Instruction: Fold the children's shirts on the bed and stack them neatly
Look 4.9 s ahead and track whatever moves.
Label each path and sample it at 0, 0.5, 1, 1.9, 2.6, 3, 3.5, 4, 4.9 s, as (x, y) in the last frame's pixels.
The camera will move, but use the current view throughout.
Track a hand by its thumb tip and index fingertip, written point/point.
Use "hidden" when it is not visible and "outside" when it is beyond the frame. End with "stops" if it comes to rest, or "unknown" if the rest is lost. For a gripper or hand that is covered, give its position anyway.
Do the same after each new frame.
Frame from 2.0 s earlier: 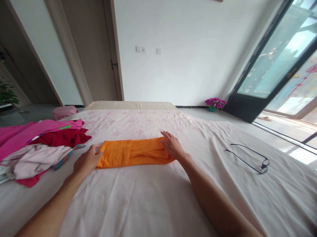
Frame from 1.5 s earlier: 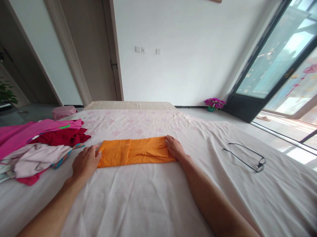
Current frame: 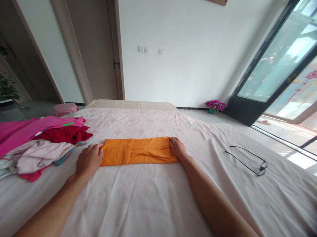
left hand: (101, 150)/(101, 146) (101, 150)/(102, 146) (101, 150)/(102, 146) (101, 150)/(102, 146) (101, 149)/(102, 146) (101, 149)/(102, 146) (100, 149)/(102, 146) (101, 149)/(102, 146) (113, 149)/(115, 144)

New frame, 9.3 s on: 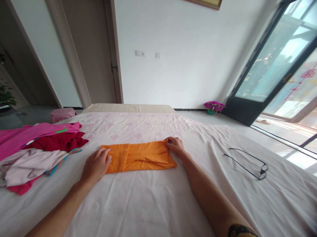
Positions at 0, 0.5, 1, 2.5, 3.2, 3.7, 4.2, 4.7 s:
orange shirt: (137, 157) (137, 157) (138, 156) (130, 157) (126, 157) (125, 157) (124, 157) (116, 154)
left hand: (109, 155)/(110, 149) (109, 155)/(110, 149) (109, 155)/(109, 149) (164, 151)/(164, 150) (157, 158)/(161, 148) (156, 159)/(158, 149) (153, 156)/(150, 149) (127, 163)/(131, 157)
right hand: (166, 144)/(165, 141) (165, 144)/(164, 141) (169, 146)/(163, 143) (168, 146)/(161, 146) (163, 146)/(159, 141) (161, 145)/(163, 147) (159, 148)/(161, 143) (141, 147)/(142, 145)

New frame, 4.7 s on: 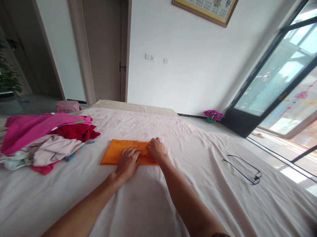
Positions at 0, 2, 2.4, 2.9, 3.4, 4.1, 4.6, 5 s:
orange shirt: (129, 149) (136, 150) (142, 148) (154, 155) (154, 150) (154, 153) (153, 154) (138, 152)
left hand: (139, 158)/(142, 153) (111, 144)/(111, 140) (123, 137)/(124, 133) (157, 140)/(152, 134) (141, 160)/(149, 148) (152, 149)/(151, 143) unknown
right hand: (151, 146)/(151, 144) (135, 162)/(133, 151) (131, 162)/(131, 155) (160, 136)/(153, 138) (159, 148)/(157, 138) (154, 151)/(155, 143) (172, 142)/(169, 138) (172, 147)/(168, 142)

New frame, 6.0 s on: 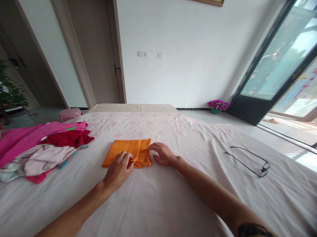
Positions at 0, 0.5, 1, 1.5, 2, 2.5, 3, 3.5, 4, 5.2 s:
orange shirt: (129, 151) (127, 150) (125, 149) (123, 148) (125, 148) (126, 151) (123, 151) (123, 150) (121, 148) (121, 152)
left hand: (132, 162)/(133, 160) (128, 155)/(129, 156) (124, 151)/(124, 152) (131, 156)/(131, 155) (131, 154)/(130, 154) (125, 150)/(124, 152) (117, 148)/(117, 150) (129, 153)/(129, 152) (125, 151)/(124, 150) (136, 164)/(140, 157)
right hand: (157, 157)/(147, 150) (150, 163)/(142, 161) (137, 154)/(138, 155) (136, 151)/(138, 148) (147, 142)/(152, 147) (143, 145)/(147, 136) (136, 148)/(131, 145) (142, 146)/(140, 139) (130, 158)/(132, 146) (130, 145)/(129, 143)

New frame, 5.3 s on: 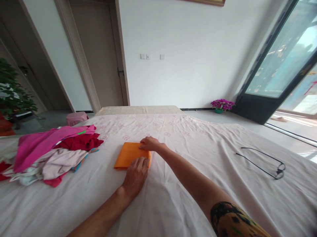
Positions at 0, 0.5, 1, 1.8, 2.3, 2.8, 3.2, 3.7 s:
orange shirt: (132, 154) (147, 150) (146, 150) (145, 149) (145, 148) (145, 149) (145, 148) (142, 141)
left hand: (145, 167)/(149, 162) (132, 160)/(139, 157) (134, 158)/(138, 154) (136, 162)/(139, 158) (137, 158)/(141, 156) (139, 161)/(141, 161) (134, 161)/(140, 159) (127, 137)/(120, 128)
right hand: (140, 148)/(141, 146) (161, 148)/(161, 146) (153, 151)/(151, 151) (151, 161)/(148, 157) (149, 157)/(147, 154) (152, 159)/(149, 157) (146, 167)/(143, 155) (149, 133)/(148, 134)

